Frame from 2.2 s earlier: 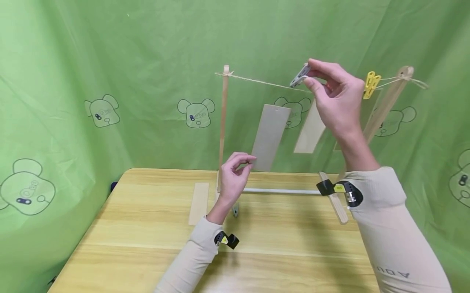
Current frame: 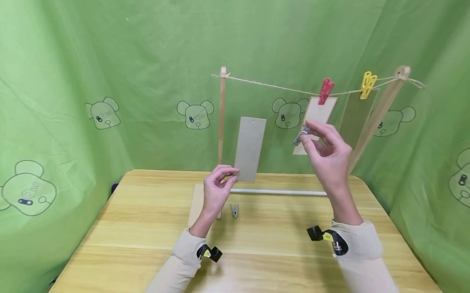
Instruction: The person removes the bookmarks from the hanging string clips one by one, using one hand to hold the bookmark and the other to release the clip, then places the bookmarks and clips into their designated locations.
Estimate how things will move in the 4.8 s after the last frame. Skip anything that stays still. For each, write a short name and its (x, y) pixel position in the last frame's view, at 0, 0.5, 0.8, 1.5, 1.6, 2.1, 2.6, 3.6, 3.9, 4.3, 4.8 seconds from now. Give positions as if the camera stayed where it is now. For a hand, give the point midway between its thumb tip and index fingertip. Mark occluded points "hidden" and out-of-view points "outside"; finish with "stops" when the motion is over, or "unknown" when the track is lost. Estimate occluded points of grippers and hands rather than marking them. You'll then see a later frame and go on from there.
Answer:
gray paper bookmark: (250, 150) (241, 155) (242, 156) (241, 159) (240, 159) (231, 158) (228, 161) (209, 168) (203, 168) (198, 169) (189, 172)
gray clothespin: (302, 135) (301, 148) (300, 153) (296, 161) (295, 162) (292, 166) (291, 169) (282, 174) (278, 175) (271, 182) (267, 186)
left hand: (249, 174) (243, 178) (240, 178) (236, 180) (235, 180) (230, 180) (225, 183) (209, 189) (204, 189) (199, 190) (190, 193)
right hand: (316, 131) (315, 143) (313, 150) (309, 159) (308, 160) (306, 163) (304, 166) (294, 170) (291, 171) (283, 176) (277, 180)

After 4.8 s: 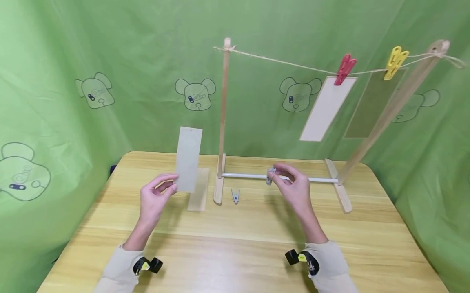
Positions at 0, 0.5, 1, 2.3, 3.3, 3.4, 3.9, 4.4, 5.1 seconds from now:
gray paper bookmark: (188, 160) (182, 167) (177, 175) (178, 187) (179, 189) (180, 189) (181, 188) (182, 190) (180, 192)
gray clothespin: (271, 176) (266, 180) (262, 185) (251, 196) (247, 198) (247, 198) (247, 199) stops
left hand: (190, 182) (185, 189) (181, 194) (181, 200) (183, 201) (183, 202) (183, 201) (183, 199) (187, 190)
right hand: (282, 170) (277, 174) (272, 178) (261, 188) (256, 191) (257, 191) (258, 191) stops

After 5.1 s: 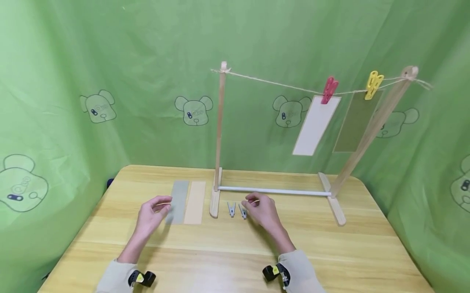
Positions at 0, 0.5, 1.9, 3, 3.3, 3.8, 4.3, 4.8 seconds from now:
left hand: (183, 201) (187, 196) (217, 181) (247, 173) (254, 171) (267, 167) (280, 162) (290, 157)
right hand: (255, 200) (259, 194) (281, 180) (321, 167) (328, 163) (341, 151) (350, 136) (355, 123)

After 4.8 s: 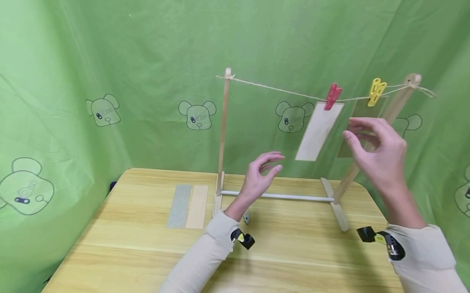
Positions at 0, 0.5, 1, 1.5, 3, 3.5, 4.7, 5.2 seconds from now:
white bookmark with tan border: (319, 131) (319, 131) (319, 131) (319, 131) (320, 139) (318, 139) (313, 139) (309, 140)
red clothespin: (333, 97) (333, 97) (333, 97) (333, 97) (334, 97) (332, 97) (334, 92) (342, 82)
left hand: (293, 162) (303, 157) (308, 155) (311, 154) (312, 159) (310, 159) (306, 158) (302, 159)
right hand: (358, 129) (363, 113) (359, 99) (354, 92) (348, 85) (345, 87) (348, 82) (360, 70)

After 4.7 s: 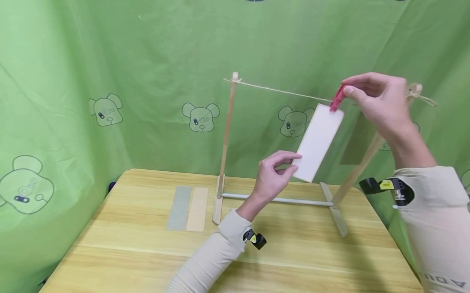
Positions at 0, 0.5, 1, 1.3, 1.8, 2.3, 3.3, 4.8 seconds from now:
white bookmark with tan border: (317, 143) (313, 144) (309, 145) (305, 148) (298, 152) (291, 153) (278, 162) (256, 171)
red clothespin: (339, 98) (346, 88) (348, 88) (354, 91) (354, 106) (350, 119) (342, 148) (333, 172)
left hand: (309, 162) (305, 162) (300, 164) (297, 167) (291, 170) (285, 172) (273, 181) (255, 190)
right hand: (352, 89) (364, 77) (366, 79) (373, 83) (372, 98) (368, 114) (358, 144) (349, 169)

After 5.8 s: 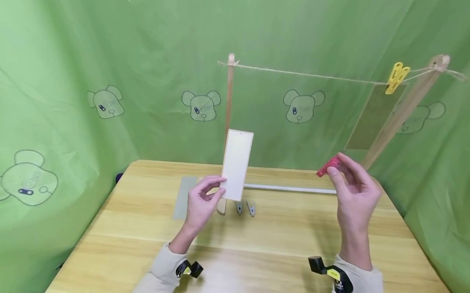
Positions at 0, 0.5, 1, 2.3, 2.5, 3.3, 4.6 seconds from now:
white bookmark with tan border: (237, 165) (221, 165) (206, 169) (173, 178) (171, 180) (163, 187) (161, 195)
red clothespin: (328, 167) (318, 169) (312, 171) (302, 178) (300, 178) (293, 184) (285, 192)
left hand: (237, 185) (223, 185) (209, 189) (177, 197) (175, 198) (169, 203) (166, 208)
right hand: (345, 164) (334, 165) (326, 166) (314, 172) (312, 172) (304, 178) (295, 187)

